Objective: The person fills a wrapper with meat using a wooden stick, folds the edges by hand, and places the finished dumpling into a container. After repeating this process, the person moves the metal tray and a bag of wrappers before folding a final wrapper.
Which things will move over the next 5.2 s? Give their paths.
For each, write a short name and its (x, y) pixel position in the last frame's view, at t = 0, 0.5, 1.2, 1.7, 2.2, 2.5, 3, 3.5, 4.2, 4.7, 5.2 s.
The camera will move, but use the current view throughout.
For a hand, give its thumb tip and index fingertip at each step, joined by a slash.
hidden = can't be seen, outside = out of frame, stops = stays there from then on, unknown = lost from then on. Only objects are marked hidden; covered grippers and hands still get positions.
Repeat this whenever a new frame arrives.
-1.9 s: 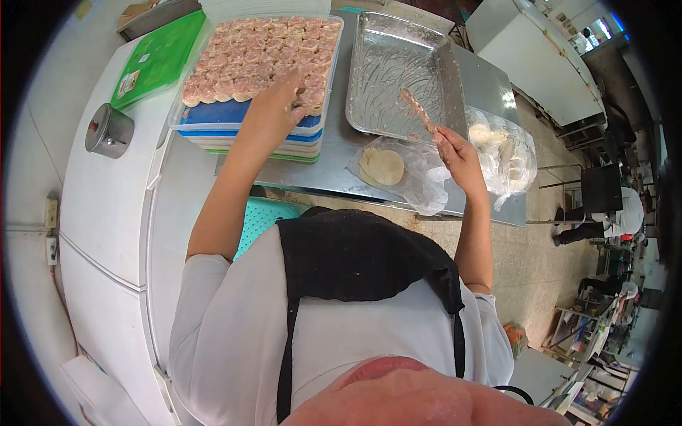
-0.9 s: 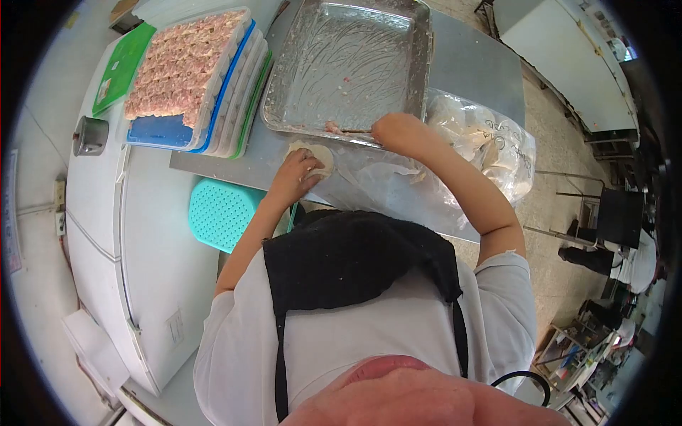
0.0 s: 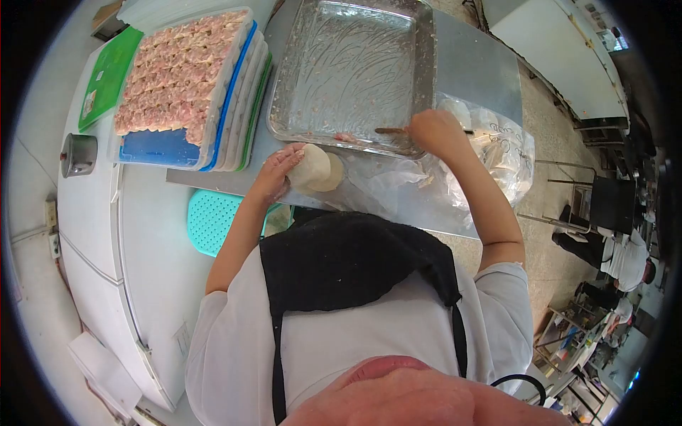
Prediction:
wooden spreading stick: (405, 130) (318, 133) (348, 170) (356, 173) (375, 177) stops
metal tray: (354, 75) (354, 75) (354, 75) (354, 75) (365, 65) (355, 63) (396, 55) (500, 67) stops
round dumpling wrapper: (309, 166) (307, 173) (326, 177) stops
left hand: (300, 150)/(309, 145) (293, 165)/(299, 155) (320, 162)/(334, 158) (314, 167)/(314, 153) (307, 99)/(296, 70) (275, 106)/(258, 85) (315, 87)/(321, 76) (471, 51)/(463, 45) (461, 94)/(450, 72) (320, 136)/(315, 133) (336, 183)/(343, 160)
right hand: (405, 128)/(413, 129) (327, 133)/(333, 135) (367, 180)/(361, 167) (384, 181)/(380, 163) (435, 151)/(455, 126) (422, 149)/(430, 122) (477, 124)/(466, 108) (556, 116)/(547, 113) (538, 130)/(551, 124) (522, 164)/(533, 159) (391, 210)/(407, 185)

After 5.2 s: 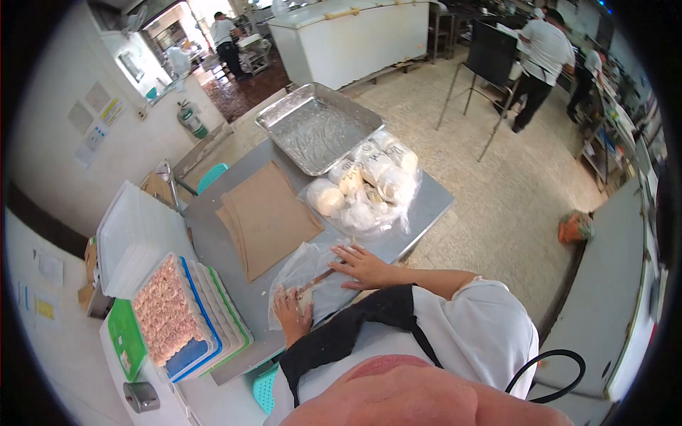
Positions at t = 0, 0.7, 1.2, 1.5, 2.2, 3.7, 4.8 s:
left hand: (307, 302)/(294, 286) (308, 304)/(304, 301) (358, 321)/(361, 311) (447, 322)/(450, 314) (511, 340)/(521, 339) (512, 321)/(513, 316) (312, 313)/(307, 308)
right hand: (344, 283)/(331, 260) (339, 295)/(335, 287) (357, 327)/(353, 314) (453, 331)/(455, 320) (520, 343)/(526, 339) (525, 330)/(529, 326) (317, 312)/(317, 306)

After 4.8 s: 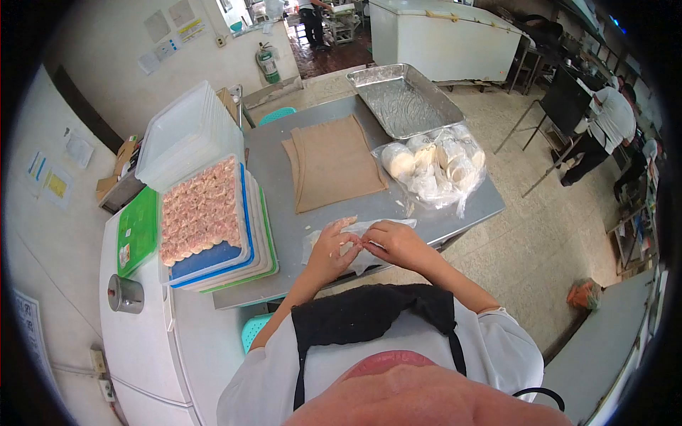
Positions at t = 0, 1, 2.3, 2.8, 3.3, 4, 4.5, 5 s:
left hand: (359, 245)/(357, 239) (422, 201)/(418, 195) (354, 225)/(349, 220) (351, 221)/(354, 210) (355, 220)/(350, 191) (319, 208)/(343, 189) unknown
right hand: (367, 242)/(369, 238) (433, 195)/(432, 191) (365, 222)/(365, 217) (363, 221)/(360, 203) (369, 213)/(353, 190) (361, 210)/(345, 181) (365, 218)/(348, 186) (367, 214)/(349, 182)

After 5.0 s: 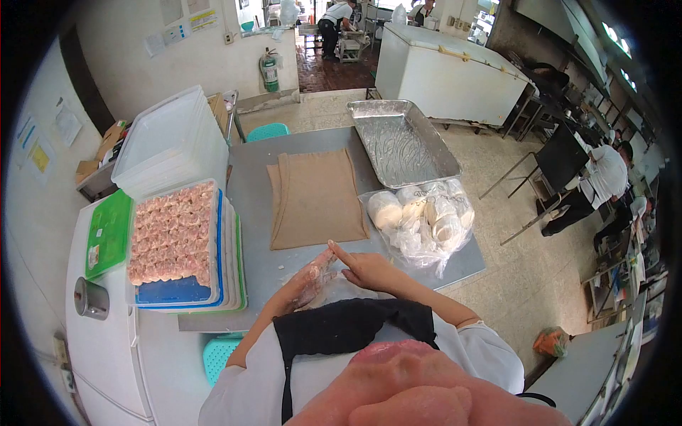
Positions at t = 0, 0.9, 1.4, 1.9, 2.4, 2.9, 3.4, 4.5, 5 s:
right hand: (346, 272)/(333, 237) (344, 268)/(329, 236) (345, 268)/(330, 238) (345, 272)/(326, 245) (347, 272)/(325, 247) (348, 263)/(331, 236) (347, 264)/(329, 239) (347, 259)/(341, 246) (347, 263)/(342, 253)

